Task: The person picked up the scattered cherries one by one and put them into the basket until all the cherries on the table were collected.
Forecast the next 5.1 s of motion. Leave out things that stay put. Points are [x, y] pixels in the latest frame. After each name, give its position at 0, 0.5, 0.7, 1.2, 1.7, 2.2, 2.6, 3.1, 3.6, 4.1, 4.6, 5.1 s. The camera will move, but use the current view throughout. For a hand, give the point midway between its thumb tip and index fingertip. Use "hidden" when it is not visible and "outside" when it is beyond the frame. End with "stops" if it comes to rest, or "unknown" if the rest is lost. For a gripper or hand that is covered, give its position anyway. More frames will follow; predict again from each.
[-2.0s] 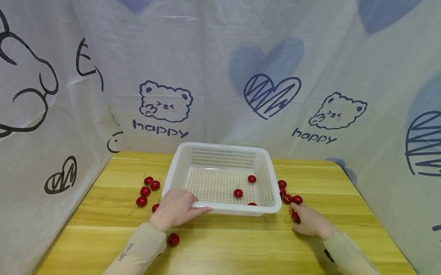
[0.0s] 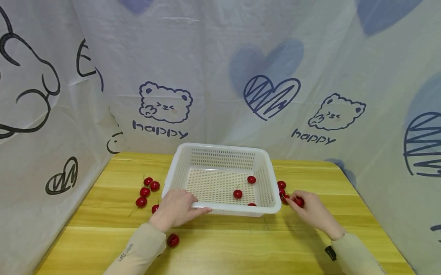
red cherry: [299, 202] [293, 191] [285, 188] [268, 188] [261, 191] [260, 191] [260, 191] [255, 201] stops
right hand: [283, 199] [276, 190] [269, 187] [256, 187] [251, 191] [250, 191] [250, 190] [250, 189] [251, 189] [257, 188] [270, 189] [283, 191]

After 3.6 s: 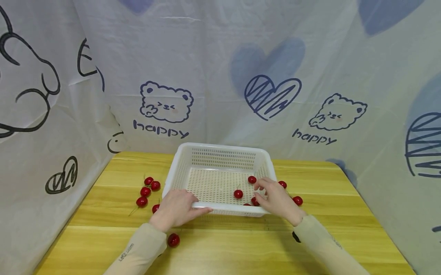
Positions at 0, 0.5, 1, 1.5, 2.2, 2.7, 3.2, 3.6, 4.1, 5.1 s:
right hand: [251, 189] [258, 188] [271, 189] [284, 191] [295, 195] [294, 196] [291, 196] [289, 198] [288, 200] [288, 203]

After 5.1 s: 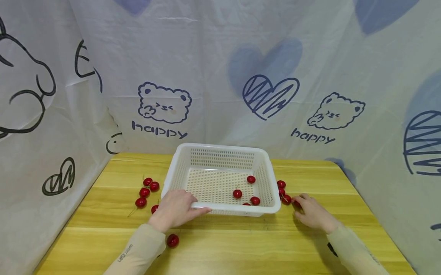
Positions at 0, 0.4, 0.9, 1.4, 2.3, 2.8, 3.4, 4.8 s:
red cherry: [296, 204] [298, 206] [299, 209] [300, 211] [301, 211] [302, 212] [297, 206] [262, 187]
right hand: [287, 203] [288, 204] [289, 207] [289, 210] [290, 210] [291, 210] [286, 203] [254, 185]

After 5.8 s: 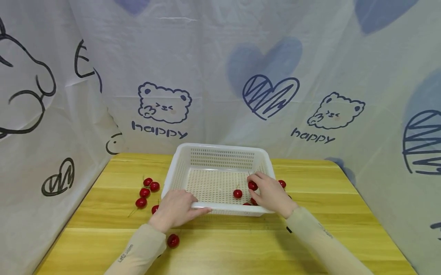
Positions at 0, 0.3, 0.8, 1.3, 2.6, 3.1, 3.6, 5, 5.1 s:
right hand: [245, 184] [246, 185] [246, 184] [246, 183] [254, 197] [265, 196] [275, 192] [281, 201] [280, 200]

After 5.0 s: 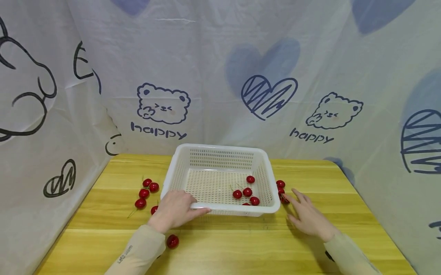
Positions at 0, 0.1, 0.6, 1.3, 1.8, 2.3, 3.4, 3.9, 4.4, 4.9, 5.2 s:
red cherry: [285, 199] [285, 199] [285, 200] [288, 203] [294, 207] [293, 205] [292, 207] [295, 209] [299, 208] [300, 202] [299, 196]
right hand: [281, 200] [280, 200] [278, 202] [280, 205] [285, 209] [288, 193] [284, 207] [285, 208] [287, 206] [288, 200] [288, 194]

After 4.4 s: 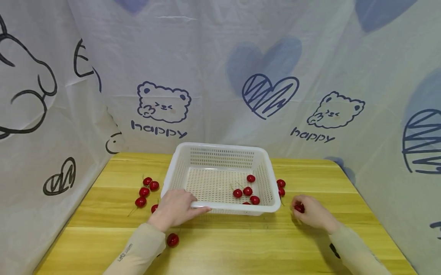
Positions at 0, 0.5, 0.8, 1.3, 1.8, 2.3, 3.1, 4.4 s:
red cherry: [299, 207] [301, 201] [299, 196] [293, 186] [281, 178] [269, 177] [263, 183] [259, 183]
right hand: [288, 205] [288, 199] [288, 194] [282, 182] [272, 174] [260, 174] [253, 180] [250, 180]

